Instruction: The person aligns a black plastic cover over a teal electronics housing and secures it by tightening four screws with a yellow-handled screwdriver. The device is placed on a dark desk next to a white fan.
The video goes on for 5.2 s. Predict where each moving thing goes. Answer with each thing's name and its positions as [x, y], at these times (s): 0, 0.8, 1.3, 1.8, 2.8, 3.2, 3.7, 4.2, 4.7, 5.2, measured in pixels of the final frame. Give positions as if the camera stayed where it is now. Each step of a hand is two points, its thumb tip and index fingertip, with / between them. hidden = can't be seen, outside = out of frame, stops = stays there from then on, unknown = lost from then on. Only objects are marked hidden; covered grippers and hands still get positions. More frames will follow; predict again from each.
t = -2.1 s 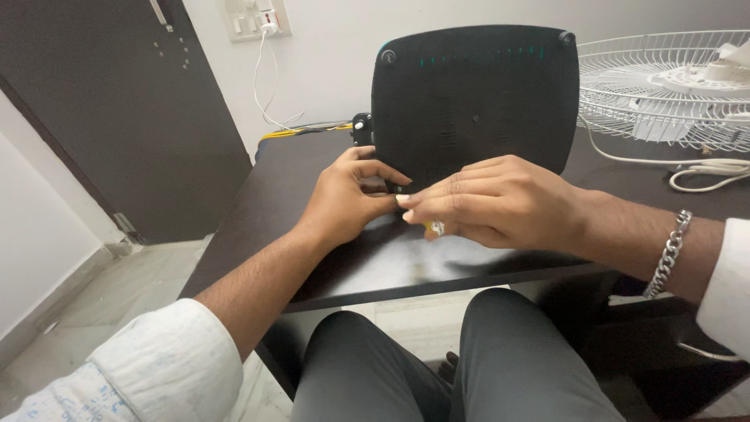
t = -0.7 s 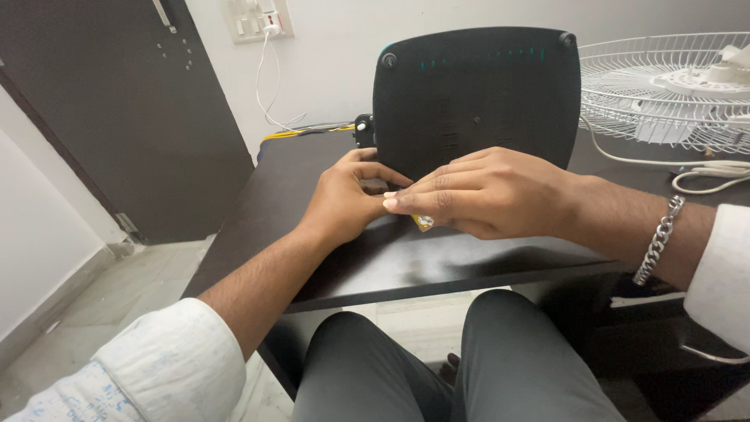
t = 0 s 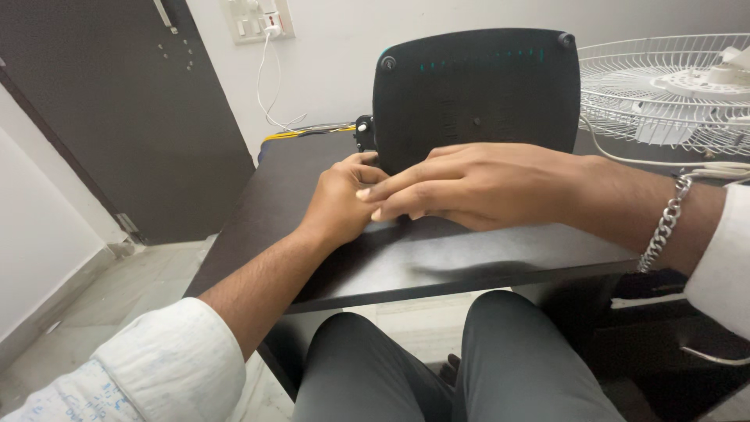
yellow-handled screwdriver: hidden hidden [398, 228] hidden hidden hidden [407, 226] [467, 197] [641, 103] [711, 124]
teal housing with black cover: [477, 109] [469, 107] [469, 105] [471, 104] [468, 105] [474, 105] [465, 105] [470, 106] [461, 113] [462, 109]
left hand: [393, 193]/[395, 187] [398, 198]/[397, 184] [396, 198]/[392, 186] [401, 202]/[393, 189] [400, 202]/[394, 180] [401, 198]/[400, 183] [393, 197]/[400, 181] [402, 202]/[401, 179] [387, 200]/[385, 184] [347, 126]/[326, 120]
right hand: [428, 214]/[383, 216] [404, 230]/[381, 226] [406, 229]/[385, 219] [402, 198]/[376, 194] [399, 215]/[384, 203] [403, 233]/[382, 228] [410, 227]/[402, 222] [471, 207]/[455, 183] [606, 112]/[623, 124] [674, 151]/[691, 144]

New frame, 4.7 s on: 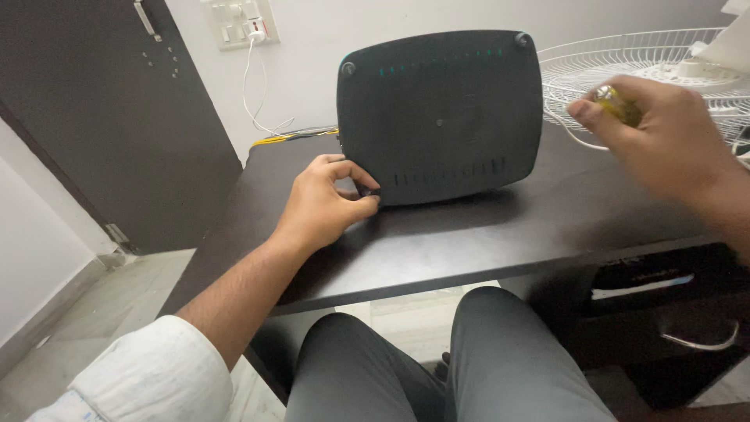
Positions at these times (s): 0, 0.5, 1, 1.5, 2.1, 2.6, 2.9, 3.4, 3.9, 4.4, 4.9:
yellow-handled screwdriver: [614, 104] [684, 123] [680, 133] [665, 140] [569, 166] [560, 167] [554, 168] [552, 159] [562, 161] stops
small black rubber foot with screw: hidden hidden hidden [657, 162] [544, 177] [538, 178] [532, 179] [532, 174] stops
left hand: [370, 204]/[369, 188] [328, 132]/[306, 126] [449, 113]/[431, 102] [530, 135]/[510, 116] [507, 84]/[512, 9] [513, 80]/[506, 23] [517, 81]/[507, 23] [514, 78]/[506, 21] [515, 79]/[503, 23] stops
right hand: [581, 114]/[599, 125] [650, 150]/[667, 143] [655, 154]/[671, 133] [653, 169]/[662, 145] [551, 185]/[550, 176] [539, 181]/[540, 183] [538, 184]/[542, 181] [537, 172]/[537, 153] [539, 177]/[547, 171] [533, 182]/[543, 170] [534, 175]/[547, 147]

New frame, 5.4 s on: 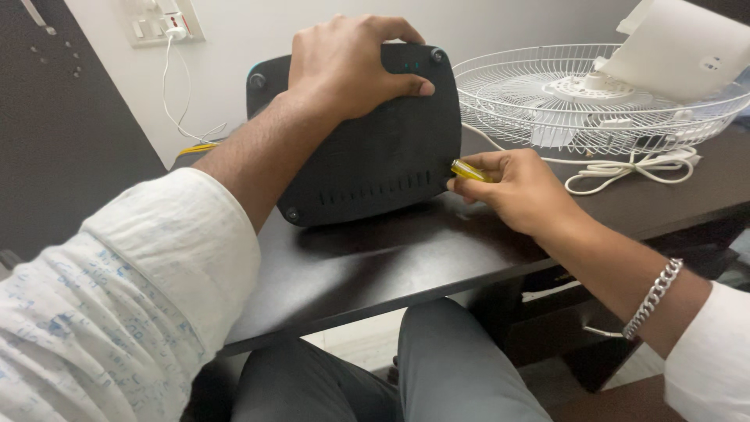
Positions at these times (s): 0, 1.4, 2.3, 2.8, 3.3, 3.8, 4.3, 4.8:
yellow-handled screwdriver: [470, 171] [515, 156] [501, 205] [499, 203] [500, 199] [486, 204] [491, 205] [484, 206]
left hand: [428, 96]/[412, 42] [454, 213]/[459, 162] [445, 195]/[442, 181] [445, 194]/[441, 181] [446, 193]/[444, 179] [446, 192]/[444, 183] stops
right hand: [456, 185]/[456, 168] [505, 148]/[497, 165] [478, 199]/[498, 195] [475, 197]/[497, 196] [477, 189]/[495, 187] [468, 212]/[487, 187] [471, 212]/[485, 198] [463, 217]/[481, 193]

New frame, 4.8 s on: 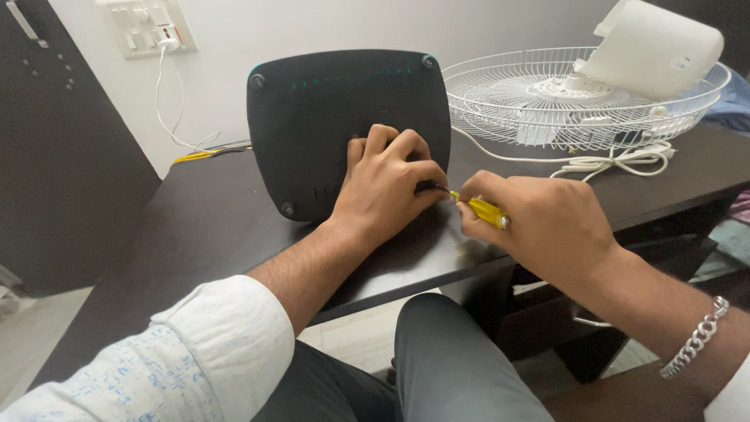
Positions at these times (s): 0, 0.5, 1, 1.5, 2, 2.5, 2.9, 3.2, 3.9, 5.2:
yellow-handled screwdriver: [477, 207] [468, 209] [466, 203] [468, 197] [466, 200] [468, 201] [463, 194] [459, 193] [470, 195] [464, 170]
left hand: [440, 197]/[438, 187] [438, 194]/[439, 188] [439, 194]/[438, 180] [443, 194]/[441, 187] [442, 194]/[442, 178] [442, 197]/[446, 187] [408, 113]/[420, 88] [386, 50]/[367, 19] [384, 60]/[340, 58] [384, 60]/[341, 54]
right hand: [456, 219]/[474, 194] [481, 247]/[465, 225] [489, 233]/[466, 222] [476, 229]/[464, 213] [478, 229]/[465, 215] [482, 233]/[461, 219] [487, 226]/[463, 205] [488, 228]/[457, 202] [502, 228]/[468, 208] [486, 200]/[460, 182]

